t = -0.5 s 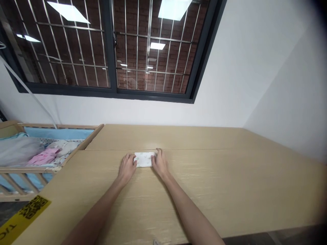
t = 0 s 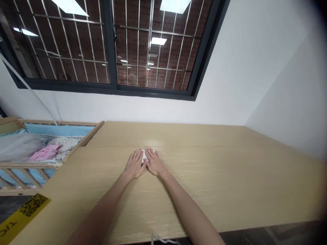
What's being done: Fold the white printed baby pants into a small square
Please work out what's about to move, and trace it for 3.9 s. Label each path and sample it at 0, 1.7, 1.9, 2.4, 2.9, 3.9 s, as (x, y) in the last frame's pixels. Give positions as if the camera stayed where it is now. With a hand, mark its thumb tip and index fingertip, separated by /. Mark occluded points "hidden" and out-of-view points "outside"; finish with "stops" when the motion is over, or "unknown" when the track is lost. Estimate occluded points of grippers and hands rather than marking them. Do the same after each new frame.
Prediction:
white printed baby pants: (145, 156) (145, 162) stops
left hand: (147, 160)/(142, 151) (138, 169)/(139, 159) (141, 171)/(140, 164) (152, 185)/(155, 171) (153, 184)/(149, 170) (136, 161)/(132, 163)
right hand: (145, 159)/(145, 151) (144, 152)/(147, 146) (144, 152)/(145, 148) (139, 176)/(131, 170) (143, 162)/(139, 155) (156, 149)/(155, 149)

